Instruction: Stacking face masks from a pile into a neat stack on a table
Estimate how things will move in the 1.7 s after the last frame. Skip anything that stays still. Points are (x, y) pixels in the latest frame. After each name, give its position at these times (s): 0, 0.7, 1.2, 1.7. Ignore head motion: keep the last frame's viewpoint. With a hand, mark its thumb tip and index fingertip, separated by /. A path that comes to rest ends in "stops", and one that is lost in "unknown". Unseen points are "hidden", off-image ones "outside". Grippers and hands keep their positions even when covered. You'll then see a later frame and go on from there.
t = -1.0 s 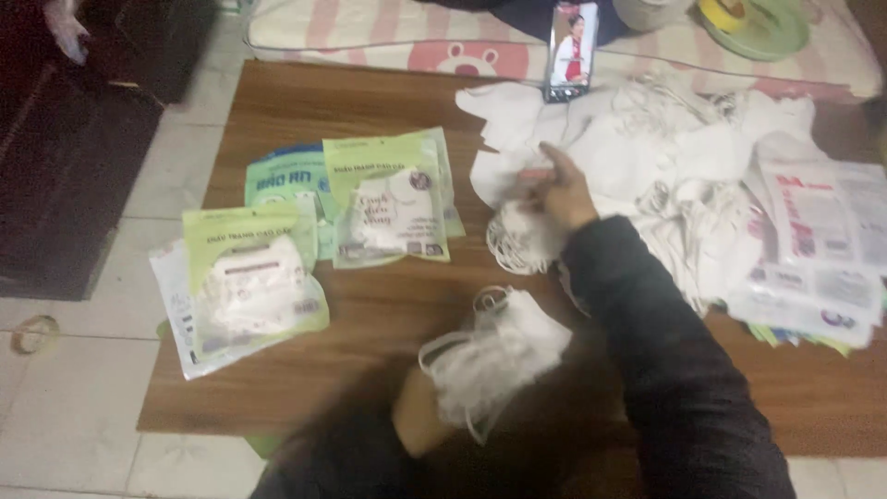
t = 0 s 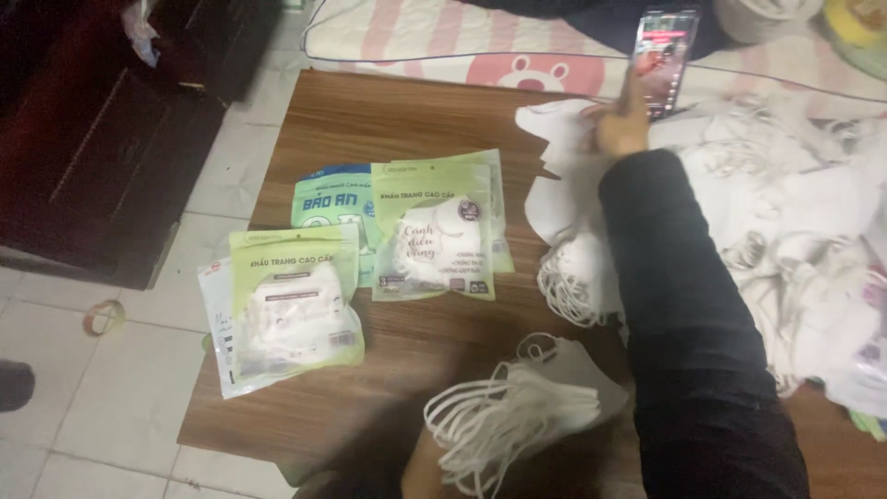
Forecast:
stack of white face masks: (520, 413) (392, 256) (377, 248) (383, 249)
single white face mask: (575, 365) (575, 365) (463, 296) (522, 240)
left hand: (449, 311)/(425, 284) (423, 269)/(384, 258) (404, 253)/(388, 250) (414, 256)/(390, 246)
right hand: (602, 125)/(637, 54) (488, 285)/(488, 257) (469, 287)/(477, 269) (530, 227)/(534, 209)

